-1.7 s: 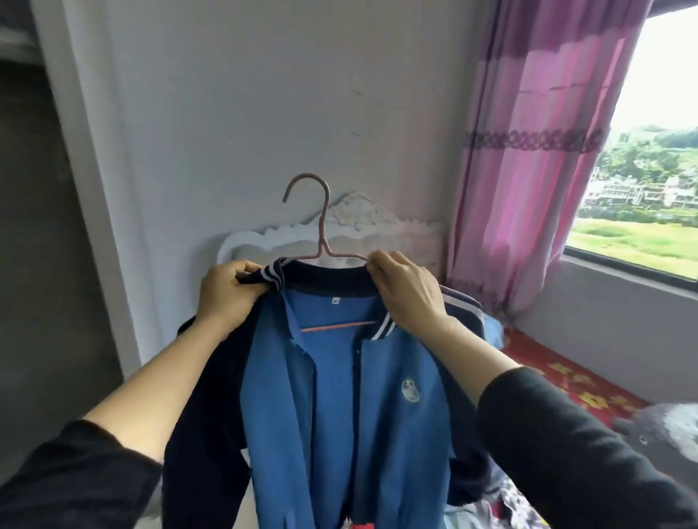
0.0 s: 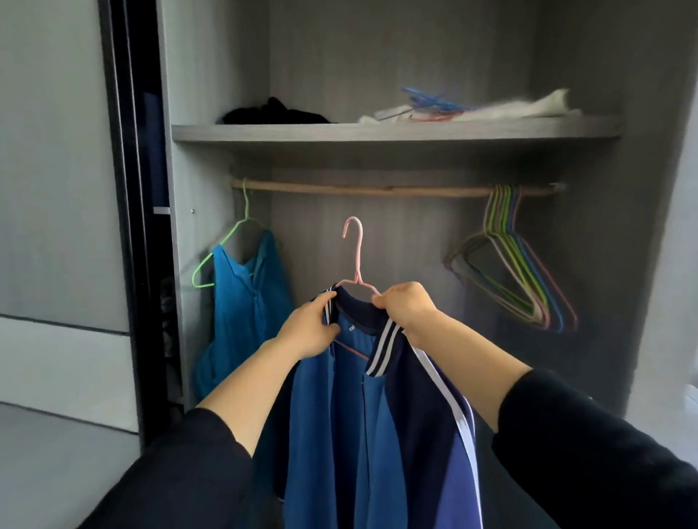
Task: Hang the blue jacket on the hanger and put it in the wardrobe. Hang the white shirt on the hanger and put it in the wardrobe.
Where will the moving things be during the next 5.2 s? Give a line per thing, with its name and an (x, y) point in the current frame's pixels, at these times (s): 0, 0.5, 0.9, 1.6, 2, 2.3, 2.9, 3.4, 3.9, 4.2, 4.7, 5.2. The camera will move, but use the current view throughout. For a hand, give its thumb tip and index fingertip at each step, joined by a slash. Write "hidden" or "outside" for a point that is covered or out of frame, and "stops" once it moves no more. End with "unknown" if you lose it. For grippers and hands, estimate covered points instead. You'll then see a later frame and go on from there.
blue jacket: (376, 420) (262, 270) (255, 263) (245, 252) (245, 252) (245, 252) (245, 252) (245, 252) hidden hidden hidden hidden
pink hanger: (358, 289) (303, 212) (290, 217) (272, 225) (272, 225) (272, 225) (272, 225) (272, 225) hidden hidden hidden hidden
pink hanger: (493, 251) (493, 251) (493, 251) (493, 251) (493, 251) (493, 251) (480, 246) (464, 285) (523, 476) outside hidden hidden
left hand: (334, 324)/(336, 287) (273, 218)/(272, 197) (256, 196)/(255, 174) (276, 190)/(280, 172) (368, 204)/(375, 180) (384, 210)/(392, 185) (386, 211)/(393, 186) (391, 222)/(395, 191) (464, 386)/(478, 377) outside unknown
right hand: (374, 301)/(376, 311) (315, 221)/(315, 217) unknown

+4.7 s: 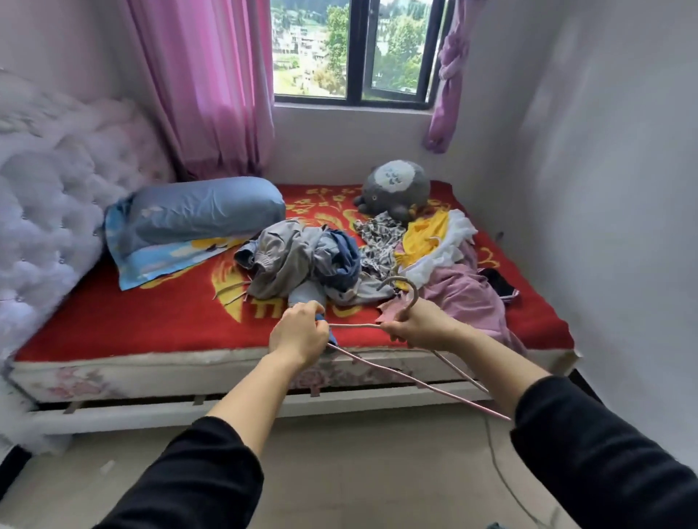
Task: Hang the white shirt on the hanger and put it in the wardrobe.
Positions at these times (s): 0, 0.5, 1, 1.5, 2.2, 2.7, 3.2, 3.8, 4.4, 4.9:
pink hanger: (409, 349) (450, 275) (482, 254) (484, 246) (480, 248) (447, 218) (447, 190) (466, 138) (491, 139) (507, 150)
white shirt: (442, 249) (442, 249) (442, 249) (452, 234) (442, 237) (432, 203) (398, 214) (431, 177) (457, 190) (470, 197)
left hand: (318, 316)/(321, 309) (384, 257)/(382, 256) (421, 248)/(420, 248) (435, 259)/(429, 254) (428, 228)/(435, 230) (424, 187)/(425, 183) (373, 163)/(380, 168) (406, 194)/(402, 192) (448, 212)/(437, 215) (458, 220)/(453, 224)
right hand: (380, 325)/(394, 340) (442, 265)/(450, 271) (478, 245)/(479, 249) (485, 245)/(485, 246) (483, 248)/(481, 247) (440, 223)/(445, 206) (426, 177)/(433, 177) (454, 117)/(455, 123) (482, 116)/(479, 130) (505, 126)/(494, 141)

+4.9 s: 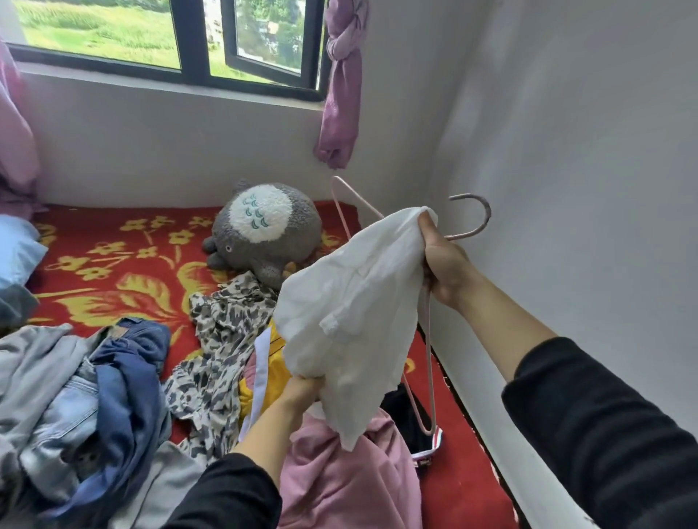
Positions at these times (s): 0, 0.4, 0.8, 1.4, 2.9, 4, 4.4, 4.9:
pink hanger: (420, 267) (412, 325) (334, 343) (340, 193) (365, 307) (279, 337) (269, 353) (262, 336)
white shirt: (354, 316) (359, 399) (315, 392) (276, 308) (237, 399) (258, 407) (259, 415) (258, 415)
left hand: (329, 379)/(323, 372) (265, 355)/(260, 337) (266, 302)/(228, 311) (210, 154)/(187, 152) (167, 203)/(147, 244) (224, 291)/(235, 289) (230, 301)/(247, 299) (223, 291)/(242, 288)
right hand: (415, 211)/(392, 236) (405, 336)/(409, 335) (304, 348)/(310, 321) (316, 158)/(335, 199) (362, 279)/(358, 287) (281, 321)/(270, 316) (242, 366)/(237, 342) (251, 320)/(263, 343)

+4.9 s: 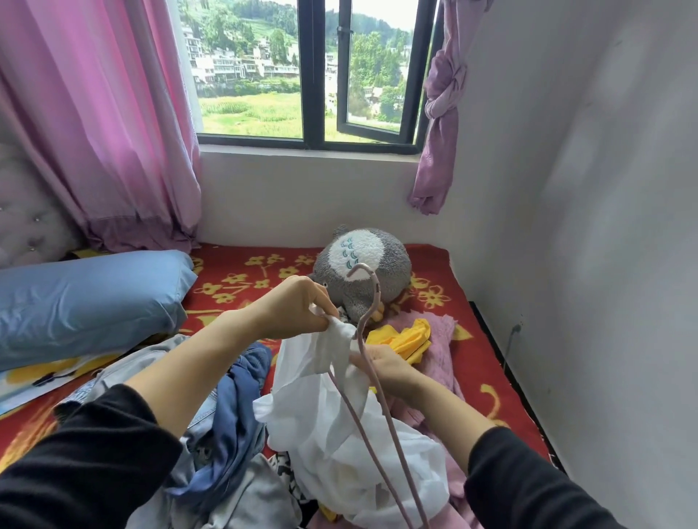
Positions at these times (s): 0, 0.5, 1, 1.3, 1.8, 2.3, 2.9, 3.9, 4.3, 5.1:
pink hanger: (351, 365) (346, 345) (336, 301) (329, 308) (329, 302) (273, 240) outside hidden hidden hidden
white shirt: (344, 436) (344, 410) (340, 391) (328, 394) (317, 394) (299, 366) outside hidden hidden hidden
left hand: (323, 321)/(339, 320) (300, 311)/(317, 311) (290, 276)/(303, 271) (282, 281)/(298, 269) (288, 288)/(301, 279) (225, 240)/(233, 223) unknown
right hand: (343, 349)/(351, 372) (438, 351)/(445, 361) (457, 320)/(444, 321) (451, 311)/(443, 313) (382, 337)/(371, 304) (344, 225)/(357, 244) outside/(3, 312) unknown

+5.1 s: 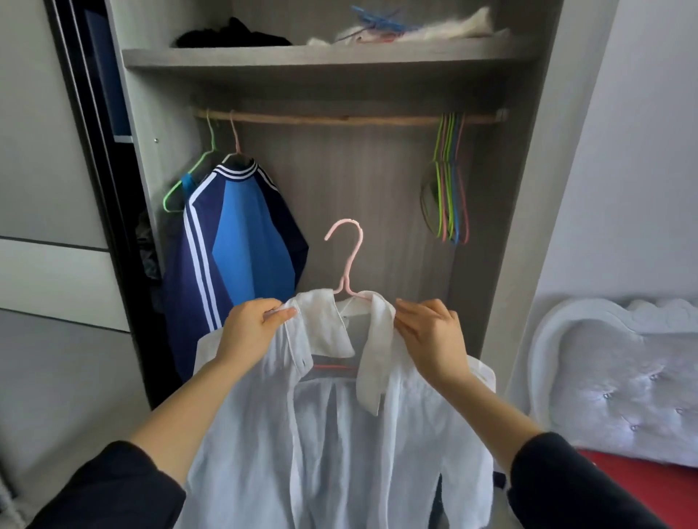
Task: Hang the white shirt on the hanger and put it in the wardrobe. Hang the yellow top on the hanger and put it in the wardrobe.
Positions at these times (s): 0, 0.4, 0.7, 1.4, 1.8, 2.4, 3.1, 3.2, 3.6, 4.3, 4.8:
pink hanger: (344, 314) (348, 288) (336, 244) (294, 144) (267, 153) (260, 155) (260, 155) (260, 155) (260, 155) hidden hidden
white shirt: (338, 425) (331, 359) (313, 292) (265, 195) (241, 193) (259, 172) (259, 172) (259, 172) (259, 172) (259, 172) hidden
green hanger: (437, 180) (437, 180) (437, 180) (437, 180) (437, 180) (437, 180) (442, 181) (436, 181) (411, 170) (429, 380) outside
left hand: (293, 308)/(267, 329) (312, 286)/(305, 294) (314, 241)/(306, 252) (262, 142)/(256, 108) (244, 139)/(251, 107) (267, 135)/(268, 107) (357, 156)/(367, 120) (357, 156)/(367, 120) (359, 154)/(368, 115) (415, 326)/(425, 333) outside
right hand: (397, 318)/(395, 320) (353, 280)/(359, 290) (346, 235)/(352, 245) (302, 138)/(306, 143) (274, 158)/(277, 162) (300, 156)/(295, 159) (438, 166)/(443, 158) (435, 164)/(439, 162) (402, 146)/(404, 157) (418, 337)/(418, 354) outside

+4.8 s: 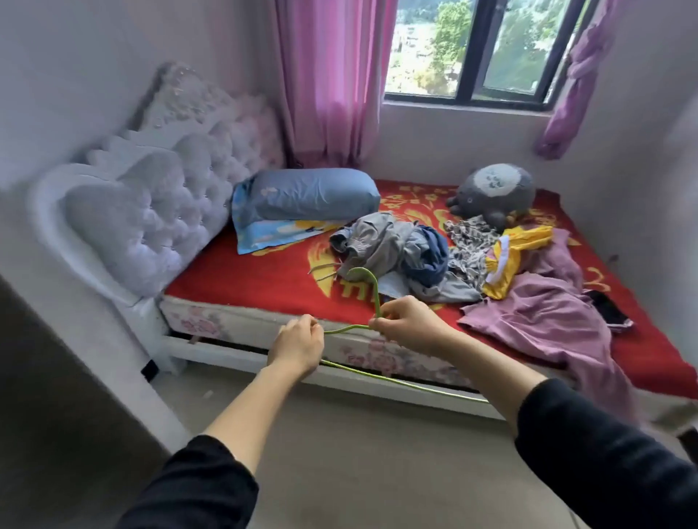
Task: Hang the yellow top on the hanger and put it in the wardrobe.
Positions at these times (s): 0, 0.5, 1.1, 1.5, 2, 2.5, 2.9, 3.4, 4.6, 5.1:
green hanger: (376, 344) (564, 326) (585, 289) (581, 273) (566, 276) (564, 274) (603, 253) (663, 212) (628, 196) (611, 194)
yellow top with white collar: (513, 256) (513, 256) (513, 256) (513, 256) (516, 256) (537, 248) (553, 258) (603, 240) (547, 234) (552, 236)
left hand: (314, 321)/(316, 329) (488, 306)/(480, 312) (509, 290)/(503, 296) (521, 277)/(515, 282) (509, 275)/(502, 279) (550, 269)/(557, 270) (552, 238)/(551, 224) (608, 169)/(610, 174) (591, 159)/(585, 163) (590, 176)/(584, 172)
right hand: (367, 321)/(384, 338) (556, 307)/(569, 320) (582, 282)/(589, 286) (577, 268)/(583, 272) (566, 272)/(570, 272) (545, 263)/(557, 262) (585, 241)/(597, 238) (654, 205)/(661, 205) (632, 184)/(629, 190) (612, 183)/(617, 192)

